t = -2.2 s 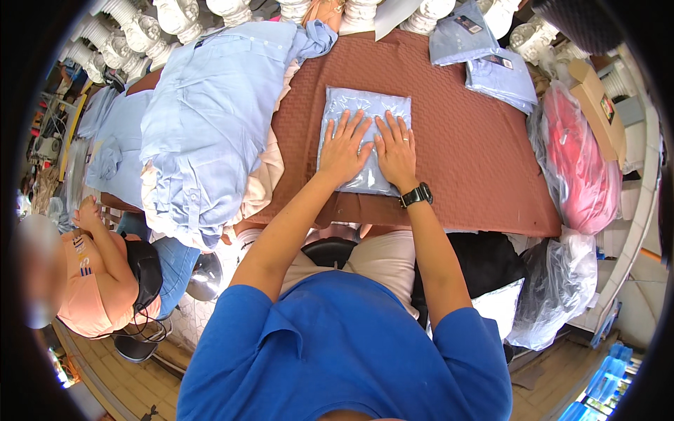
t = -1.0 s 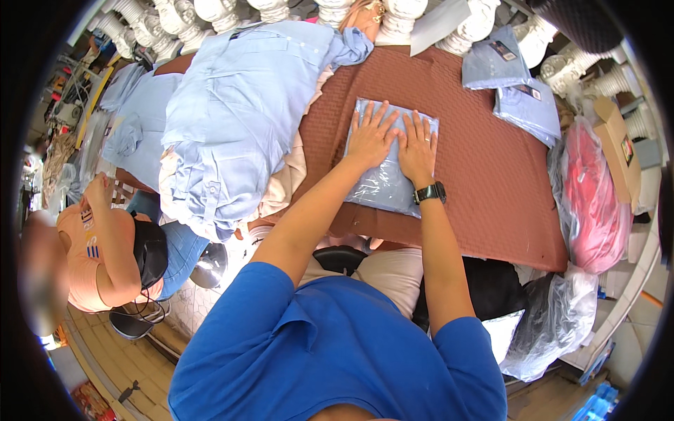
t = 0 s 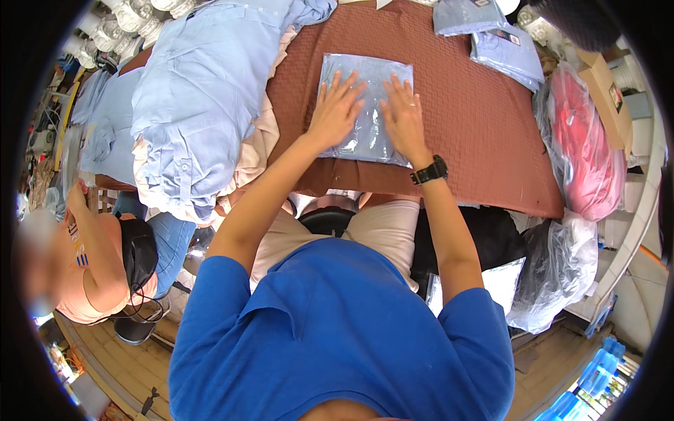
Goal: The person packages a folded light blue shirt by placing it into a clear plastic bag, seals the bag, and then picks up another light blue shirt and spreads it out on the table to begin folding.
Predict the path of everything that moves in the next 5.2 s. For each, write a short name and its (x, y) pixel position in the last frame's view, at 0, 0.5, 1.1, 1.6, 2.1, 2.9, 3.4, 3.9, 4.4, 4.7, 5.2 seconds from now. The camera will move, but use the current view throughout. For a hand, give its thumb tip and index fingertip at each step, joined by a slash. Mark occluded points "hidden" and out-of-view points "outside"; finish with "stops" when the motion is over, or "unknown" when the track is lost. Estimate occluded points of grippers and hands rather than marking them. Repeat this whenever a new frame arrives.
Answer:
left hand: (364, 102)/(365, 80) (367, 121)/(369, 95) (369, 85)/(369, 65) (369, 86)/(368, 66) (368, 86)/(367, 66) (362, 115)/(366, 90) unknown
right hand: (383, 101)/(386, 80) (373, 115)/(376, 93) (375, 86)/(380, 66) (374, 87)/(380, 67) (374, 86)/(380, 67) (373, 110)/(378, 89) (373, 110)/(378, 90) (373, 111)/(377, 90) (372, 85)/(380, 64) (371, 88)/(380, 69) (374, 107)/(384, 85)

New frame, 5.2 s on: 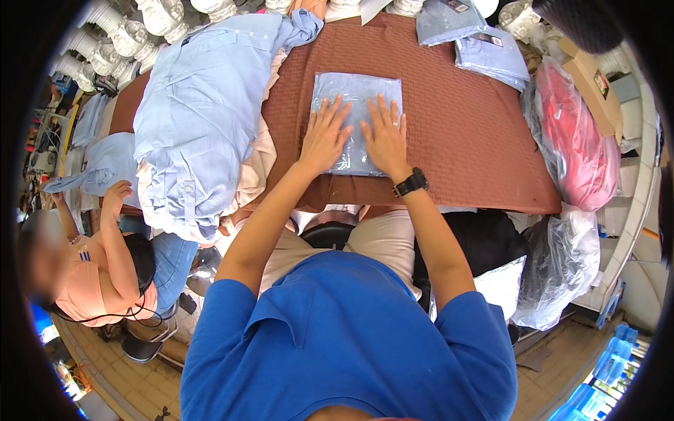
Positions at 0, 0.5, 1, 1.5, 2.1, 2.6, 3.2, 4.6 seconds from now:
folded light blue shirt in clear plastic bag: (356, 123) (356, 123) (356, 123) (356, 126) (365, 89) (355, 127) (355, 127) (399, 147)
left hand: (349, 127)/(349, 103) (355, 135)/(354, 110) (351, 131)/(346, 107) (321, 106)/(313, 101) (332, 81)/(333, 69) (301, 124)/(310, 109) (353, 139)/(349, 114) (351, 144)/(341, 132)

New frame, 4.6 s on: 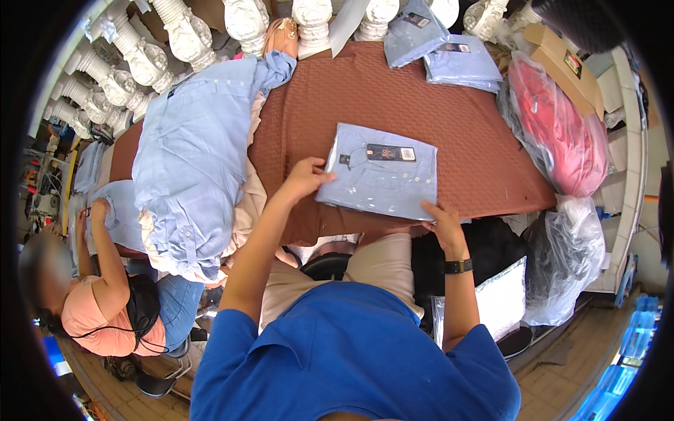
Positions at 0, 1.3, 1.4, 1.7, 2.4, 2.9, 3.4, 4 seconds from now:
folded light blue shirt in clear plastic bag: (380, 173) (493, 99) (511, 71) (499, 29) (464, 48) (462, 59) stops
left hand: (335, 176)/(325, 165) (306, 208)/(302, 198) (308, 209)/(304, 199) (309, 211)/(303, 202) (307, 214)/(302, 204) (311, 206)/(302, 196) (308, 207)/(306, 198) (182, 215)/(175, 216)
right hand: (425, 200)/(423, 201) (488, 116)/(497, 107) (501, 84)/(512, 78) (489, 39)/(501, 36) (462, 59)/(465, 72) (493, 129)/(492, 129) (436, 269)/(432, 254) (276, 244)/(273, 227)

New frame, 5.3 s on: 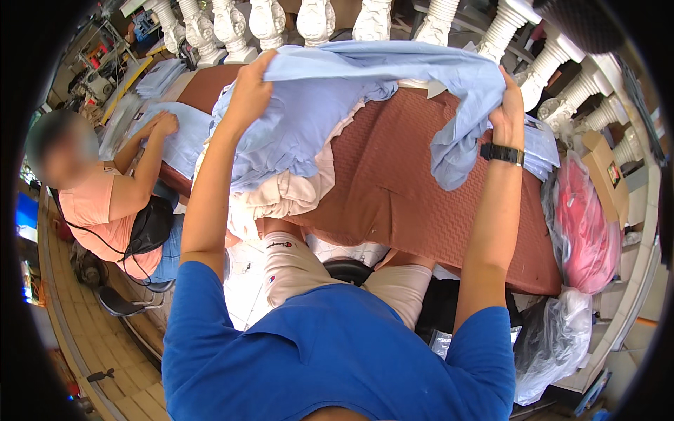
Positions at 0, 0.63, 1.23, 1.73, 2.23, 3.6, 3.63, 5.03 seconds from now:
loose light blue shirt with tag: (379, 63) (388, 129) (378, 157) (381, 162) (424, 144) (515, 156) (530, 174) (410, 200)
left hand: (264, 87)/(275, 56) (405, 274)/(422, 255) (333, 93)/(325, 65) (332, 74)/(334, 58) (321, 22)/(323, 16) (502, 66)/(504, 55) (511, 98)/(515, 86) (343, 267)/(340, 259)
right hand: (497, 63)/(483, 59) (479, 92)/(481, 91) (419, 163)/(412, 148) (430, 215)/(419, 195) (530, 158)/(529, 140) (633, 200)/(630, 201) (638, 206)/(633, 205) (496, 238)/(504, 225)

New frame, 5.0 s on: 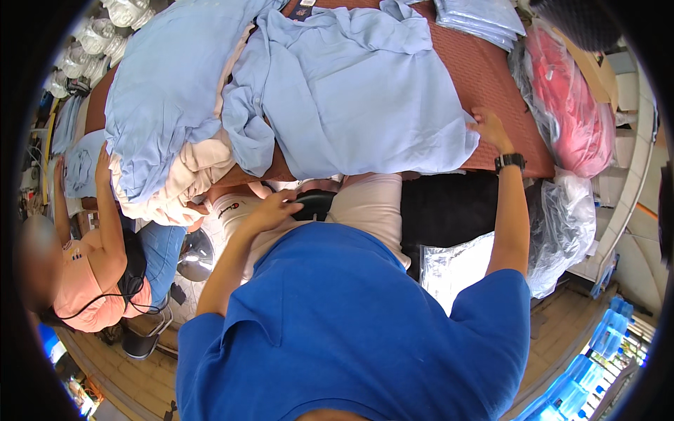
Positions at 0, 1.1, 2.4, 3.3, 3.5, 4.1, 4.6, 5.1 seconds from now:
loose light blue shirt with tag: (358, 100) (344, 81) (382, 96) (382, 92) (385, 99) (394, 98) (392, 90) (547, 123)
left hand: (300, 204)/(295, 196) (247, 128)/(246, 116) (370, 237)/(346, 234) (294, 146)/(295, 134) (284, 110)/(277, 104) (360, 109)/(348, 97) (322, 83)/(321, 83) (632, 192)/(645, 185)
right hand: (469, 123)/(476, 107) (478, 93)/(471, 81) (551, 76)/(545, 65) (417, 116)/(419, 108) (383, 53)/(390, 44) (388, 12)/(386, 9) (462, 7)/outside (601, 90)/(599, 82)

